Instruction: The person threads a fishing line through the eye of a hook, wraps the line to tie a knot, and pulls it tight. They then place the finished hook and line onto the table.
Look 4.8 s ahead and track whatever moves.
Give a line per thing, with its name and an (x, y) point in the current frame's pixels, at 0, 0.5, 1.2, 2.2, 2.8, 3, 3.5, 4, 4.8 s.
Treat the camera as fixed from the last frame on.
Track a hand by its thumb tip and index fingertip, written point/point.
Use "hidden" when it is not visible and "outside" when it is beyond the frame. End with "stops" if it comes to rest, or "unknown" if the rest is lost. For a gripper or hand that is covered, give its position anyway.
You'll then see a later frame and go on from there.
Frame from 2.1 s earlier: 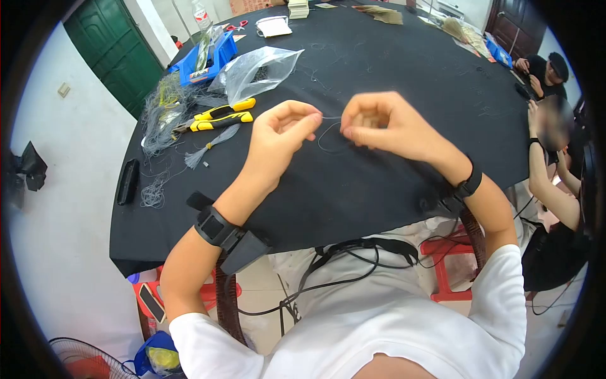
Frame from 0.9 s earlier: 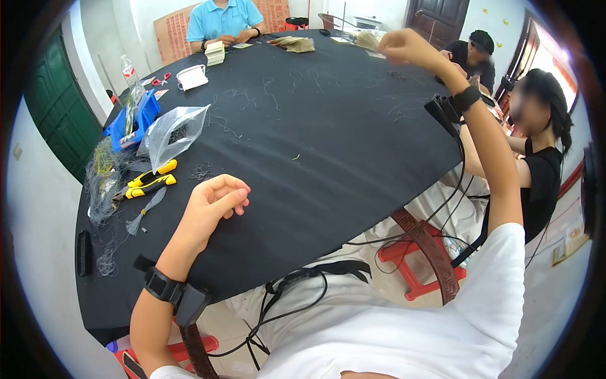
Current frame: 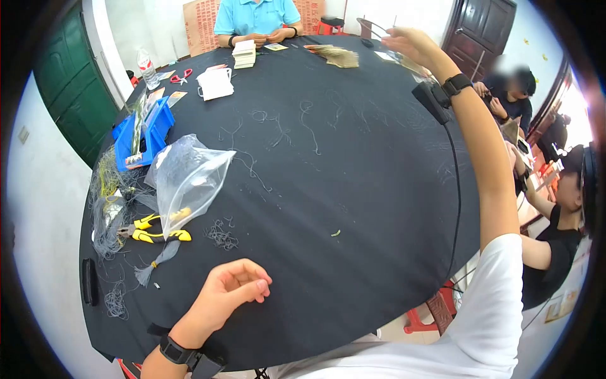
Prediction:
grey fishing line strand: hidden hidden hidden (445, 171) (435, 180) (402, 206) (252, 290) (263, 318) (247, 298)
left hand: (265, 283)/(265, 281) (264, 280)/(268, 277) (265, 287)/(267, 284) (266, 287)/(268, 284) (273, 295)/(275, 290) (275, 298)/(279, 294) (205, 248)/(239, 234) (267, 288)/(273, 291) (231, 268)/(244, 279)
right hand: (389, 33)/(386, 32) (287, 22)/(282, 25) (441, 136)/(441, 134) (451, 188)/(451, 185) (442, 179)/(445, 175) (414, 186)/(416, 184) (270, 248)/(269, 249) (276, 264)/(269, 263) (274, 274)/(271, 268)

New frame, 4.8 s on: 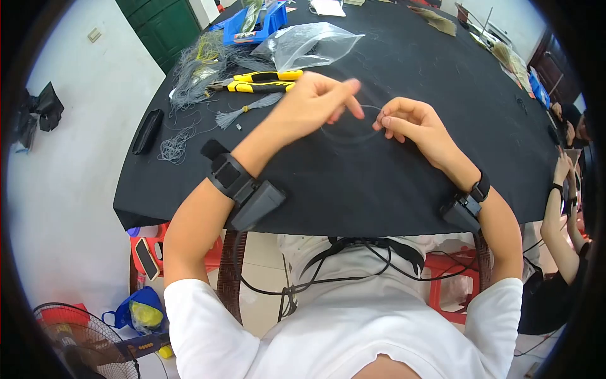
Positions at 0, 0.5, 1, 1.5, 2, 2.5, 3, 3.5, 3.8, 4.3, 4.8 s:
grey fishing line strand: (350, 138) (346, 112) (343, 115) (345, 125) (346, 128) (347, 148) (357, 122) stops
small dark fishing hook: hidden hidden hidden hidden hidden hidden hidden (344, 105) (357, 104) (356, 104) (364, 102)
left hand: (359, 88)/(358, 113) (327, 110)/(330, 104) (323, 106)/(322, 100) (328, 83)/(327, 78) (334, 87)/(340, 80) (346, 90)/(334, 114) (342, 120)/(338, 111) (340, 105)/(337, 100) (353, 102)/(354, 98) (354, 104)/(364, 105) (361, 105)/(366, 101)

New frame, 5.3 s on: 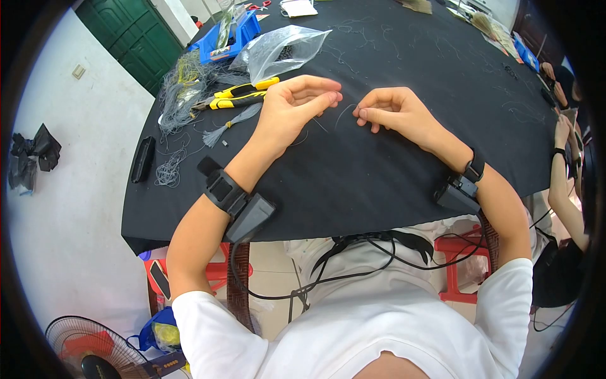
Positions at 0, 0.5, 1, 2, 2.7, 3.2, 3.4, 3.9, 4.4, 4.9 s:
grey fishing line strand: (336, 122) (344, 110) (342, 116) (351, 117) (351, 109) (349, 109) (351, 112) (353, 110) (350, 111) (346, 111)
small dark fishing hook: (339, 96) (357, 120) (355, 116) (359, 115) (356, 107) (356, 107) stops
left hand: (333, 95)/(338, 85) (348, 125)/(358, 98) (347, 120)/(353, 96) (350, 109)/(357, 110) (346, 113)/(347, 111) (345, 112)/(345, 110) (345, 114)/(345, 115) (345, 113)/(345, 111) stops

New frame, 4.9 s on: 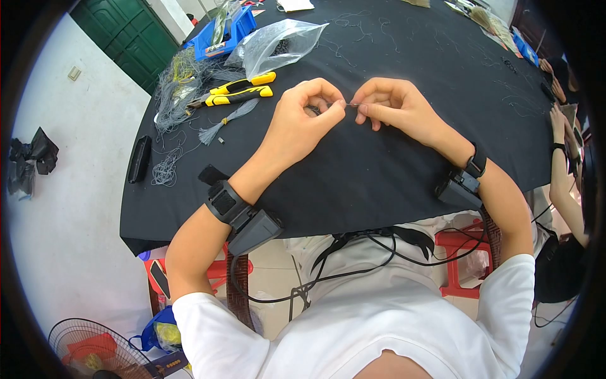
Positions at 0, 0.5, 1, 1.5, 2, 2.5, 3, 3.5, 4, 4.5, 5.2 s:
grey fishing line strand: (345, 105) (342, 106) (331, 130) (332, 133) (361, 118) (385, 83) (388, 74) (390, 82) (365, 104) (357, 104) (358, 109)
small dark fishing hook: (352, 105) (349, 108) (385, 145) (385, 140) (386, 150) (381, 146) (370, 132) (365, 126) (354, 103) (360, 107) (360, 113)
left hand: (342, 105)/(341, 104) (340, 106)/(339, 103) (364, 133)/(370, 125) (361, 132)/(369, 126) (365, 145)/(372, 142) (370, 144)/(369, 140) (358, 133)/(360, 130) (355, 125)/(353, 122) (345, 101)/(340, 98) (347, 108)/(347, 102) (347, 112)/(349, 104)
right hand: (363, 108)/(356, 107) (366, 106)/(355, 106) (361, 109)/(338, 135) (368, 112)/(360, 142) (381, 78)/(361, 86) (423, 43)/(412, 37) (431, 49)/(431, 38) (438, 46)/(433, 38) (380, 87)/(371, 81) (369, 103)/(364, 93) (368, 111)/(364, 101)

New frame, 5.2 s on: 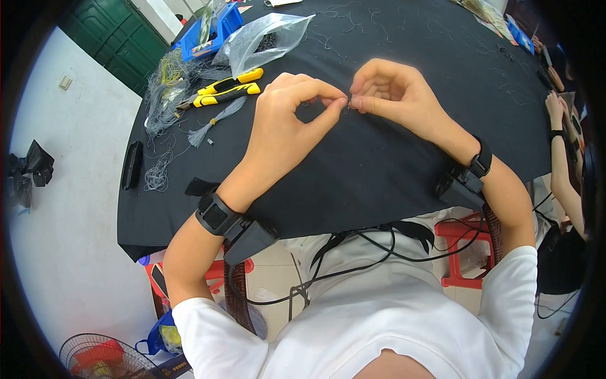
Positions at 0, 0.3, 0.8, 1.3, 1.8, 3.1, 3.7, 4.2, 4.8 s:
grey fishing line strand: (348, 102) (348, 104) (350, 101) (350, 104) (350, 102) (345, 121) (342, 122) (334, 106) (324, 110)
left hand: (336, 106)/(338, 98) (337, 108)/(338, 101) (335, 104)/(337, 97) (335, 106)/(339, 98) (336, 105)/(341, 95) (339, 108)/(339, 106) (337, 105)/(338, 105) (340, 108)/(336, 109) (338, 113)/(333, 111)
right hand: (359, 104)/(354, 93) (359, 104)/(352, 90) (360, 103)/(358, 93) (359, 109)/(359, 98) (361, 99)/(358, 90) (358, 108)/(354, 105) (355, 116)/(353, 113) stops

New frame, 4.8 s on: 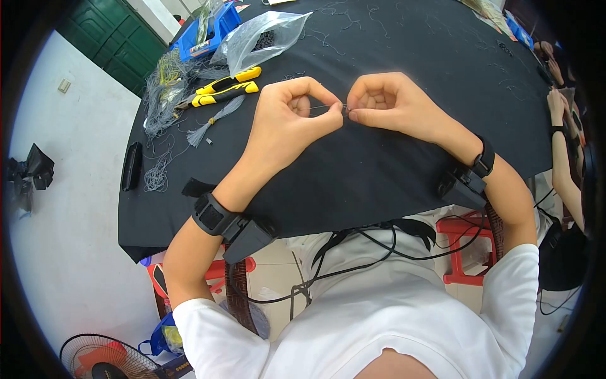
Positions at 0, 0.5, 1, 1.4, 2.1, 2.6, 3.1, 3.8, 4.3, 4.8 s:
grey fishing line strand: (322, 107) (342, 115) (332, 115) (332, 122) (341, 99) (348, 97) (340, 113) (367, 109) (374, 118) (373, 139)
small dark fishing hook: (346, 110) (344, 100) (340, 92) (340, 92) (338, 88) (360, 109) (342, 91) (363, 112) stops
left hand: (336, 110)/(331, 108) (336, 96)/(333, 97) (331, 89)/(331, 89) (333, 88)/(335, 89) (329, 88)/(325, 88) (343, 109)/(346, 106) (331, 91)/(331, 88) (346, 117)/(351, 111) (348, 116)/(350, 110) (345, 108)/(347, 102)
right hand: (354, 117)/(352, 114) (354, 107)/(350, 109) (351, 111)/(348, 114) (348, 130)/(345, 130) (360, 94)/(358, 90) (359, 93)/(355, 93) (349, 122)/(356, 123) (364, 84)/(361, 79) (360, 86)/(358, 82) (355, 104)/(354, 108)

